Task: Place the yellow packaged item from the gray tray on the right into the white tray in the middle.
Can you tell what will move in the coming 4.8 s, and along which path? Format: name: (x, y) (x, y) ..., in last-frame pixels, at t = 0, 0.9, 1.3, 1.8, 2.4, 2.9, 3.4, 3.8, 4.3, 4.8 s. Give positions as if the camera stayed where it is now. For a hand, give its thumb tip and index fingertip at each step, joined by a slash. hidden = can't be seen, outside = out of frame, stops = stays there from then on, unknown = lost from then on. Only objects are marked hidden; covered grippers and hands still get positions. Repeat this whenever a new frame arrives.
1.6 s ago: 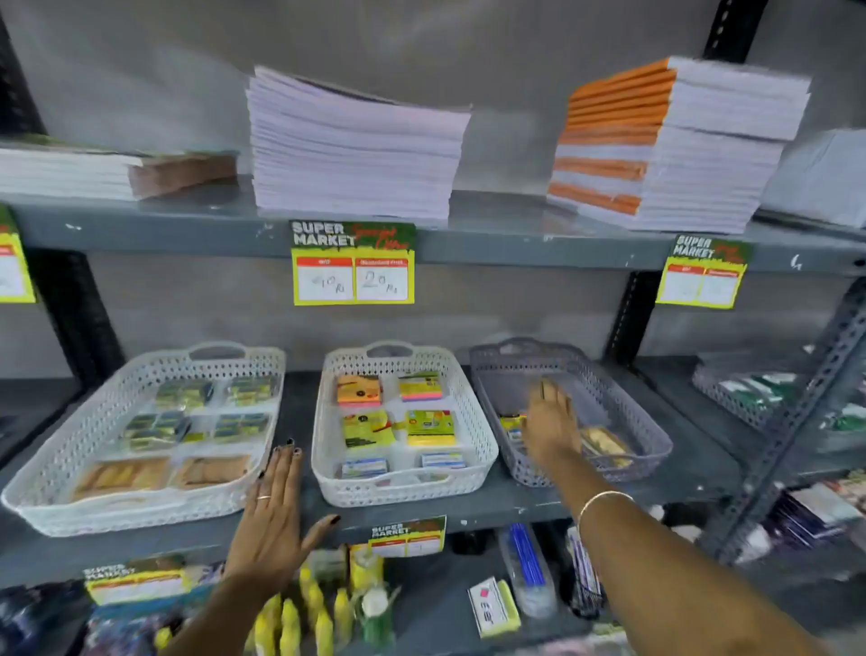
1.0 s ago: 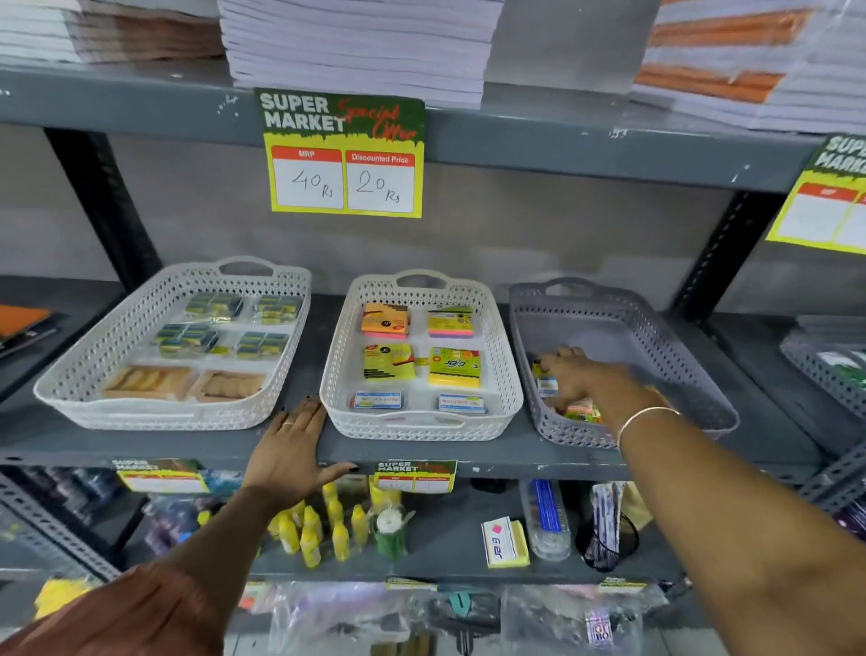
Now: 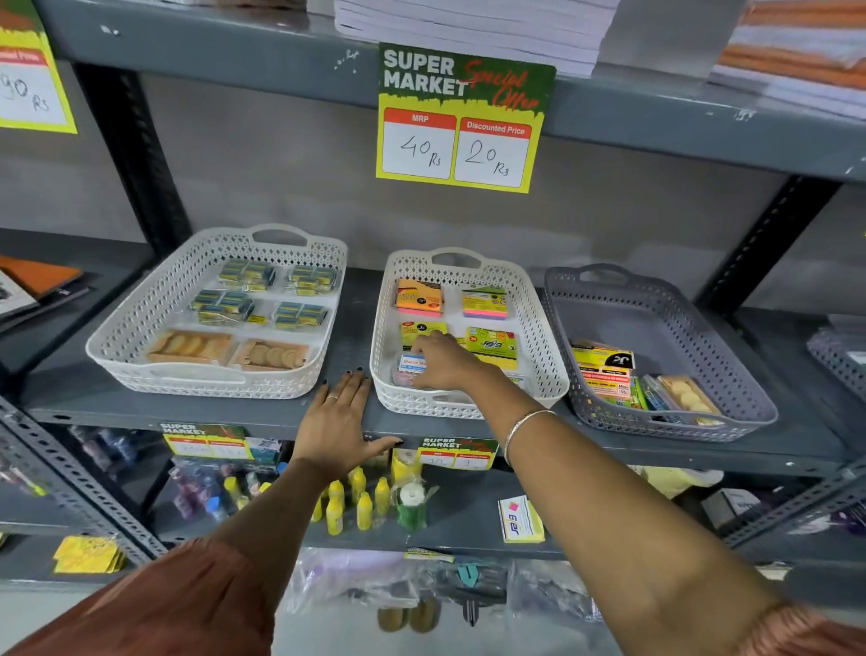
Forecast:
pink and yellow sticky note pack: (602, 363) (585, 360) (595, 328) (424, 313) (421, 334) stops
green and yellow sticky note pack: (633, 394) (633, 394) (633, 394) (633, 394) (633, 394) (633, 394) (614, 394) (600, 394) (524, 301) (487, 347)
right hand: (412, 383)/(415, 352) (606, 380)/(600, 339) (582, 348)/(619, 305) (426, 340)/(436, 296) (428, 320)/(438, 283) (605, 364)/(620, 358) (601, 379)/(616, 363) (595, 384)/(603, 367) (517, 327)/(524, 284) (494, 369)/(485, 329)

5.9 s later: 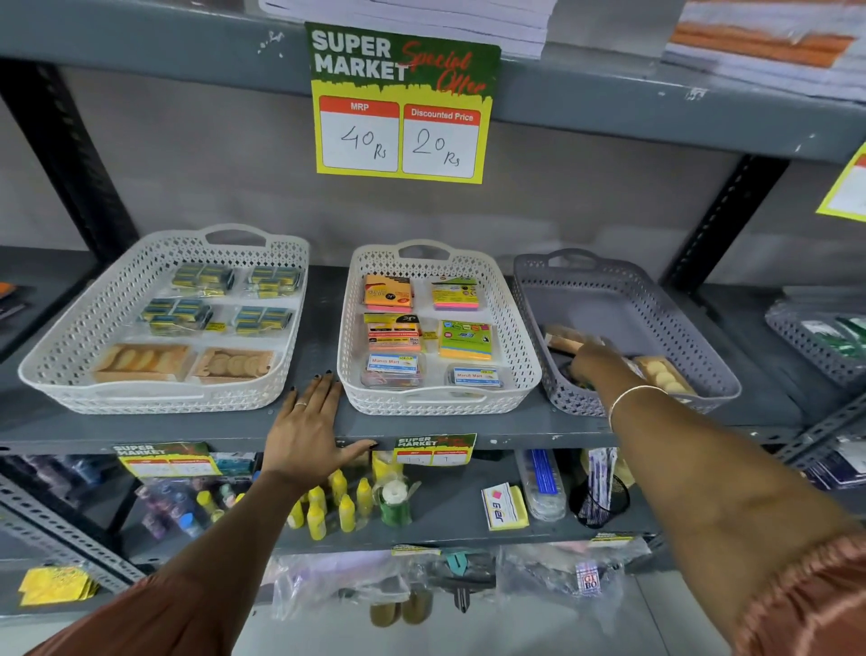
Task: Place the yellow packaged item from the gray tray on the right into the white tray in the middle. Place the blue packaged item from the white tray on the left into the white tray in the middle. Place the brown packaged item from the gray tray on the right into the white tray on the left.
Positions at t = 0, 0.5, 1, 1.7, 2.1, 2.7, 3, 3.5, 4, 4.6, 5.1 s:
clear pack of small green-blue items: hidden (586, 379) (519, 301) (245, 307) (244, 314) (263, 314) stops
brown pack of round pieces: (568, 339) (568, 339) (568, 339) (568, 339) (568, 339) (568, 339) (568, 339) (563, 332) (559, 326) (310, 244) (113, 351)
left hand: (377, 435)/(335, 378) (377, 437)/(336, 376) (369, 438)/(335, 373) (168, 406)/(135, 340) (176, 409)/(141, 341) (226, 395)/(185, 317) (388, 397)/(365, 318) (417, 388)/(391, 326) (414, 385)/(389, 328) (161, 378)/(123, 308) (114, 413)/(53, 344)
right hand: (581, 373)/(587, 355) (571, 370)/(574, 346) (497, 297)/(506, 282) (239, 316)/(248, 284) (251, 331)/(254, 297) (319, 261)/(327, 236) (463, 278)/(471, 258) (559, 314)/(562, 303) (562, 330)/(576, 317) (312, 253)/(332, 234) (135, 357)/(162, 327)

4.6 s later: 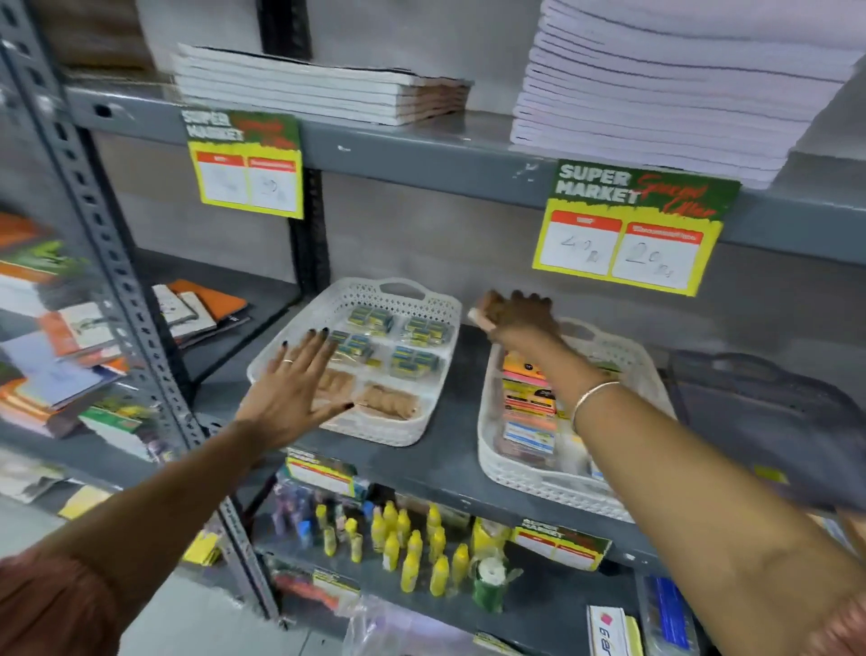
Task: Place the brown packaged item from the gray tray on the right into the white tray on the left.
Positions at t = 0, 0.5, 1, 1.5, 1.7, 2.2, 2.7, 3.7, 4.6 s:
brown pack of round pieces: (487, 315) (314, 371) (313, 372) (331, 373) stops
clear pin box with blue-white label: hidden hidden hidden (856, 537) (837, 517) (799, 476) (768, 443) (619, 466) (619, 466)
left hand: (348, 404)/(328, 339) (301, 421)/(275, 355) (304, 420)/(276, 352) (529, 455)/(510, 369) (582, 487)/(560, 396) (575, 488)/(548, 401) (575, 486)/(548, 402) (563, 483)/(550, 409) (564, 480)/(547, 406)
right hand: (477, 319)/(495, 304) (319, 377)/(340, 356) (335, 369)/(357, 339) (604, 353)/(626, 347) (739, 430)/(750, 415) (790, 515)/(821, 507) (752, 442)/(772, 426) (794, 485)/(836, 477) (832, 517)/outside

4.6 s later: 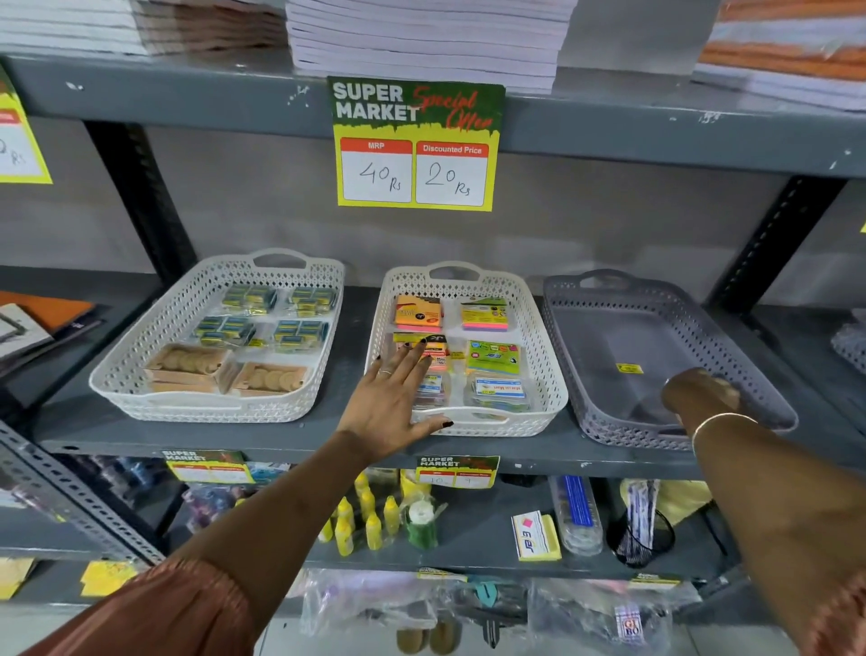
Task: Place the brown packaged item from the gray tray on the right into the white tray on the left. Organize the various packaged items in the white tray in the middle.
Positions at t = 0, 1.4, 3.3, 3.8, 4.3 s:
tan pack of pale round pieces: (717, 392) (246, 369) (261, 365) stops
left hand: (446, 413)/(426, 349) (179, 401)/(153, 341) unknown
right hand: (669, 390)/(700, 383) (245, 392)/(266, 340) (397, 287)/(405, 271) (490, 382)/(486, 339) (483, 368)/(484, 328)

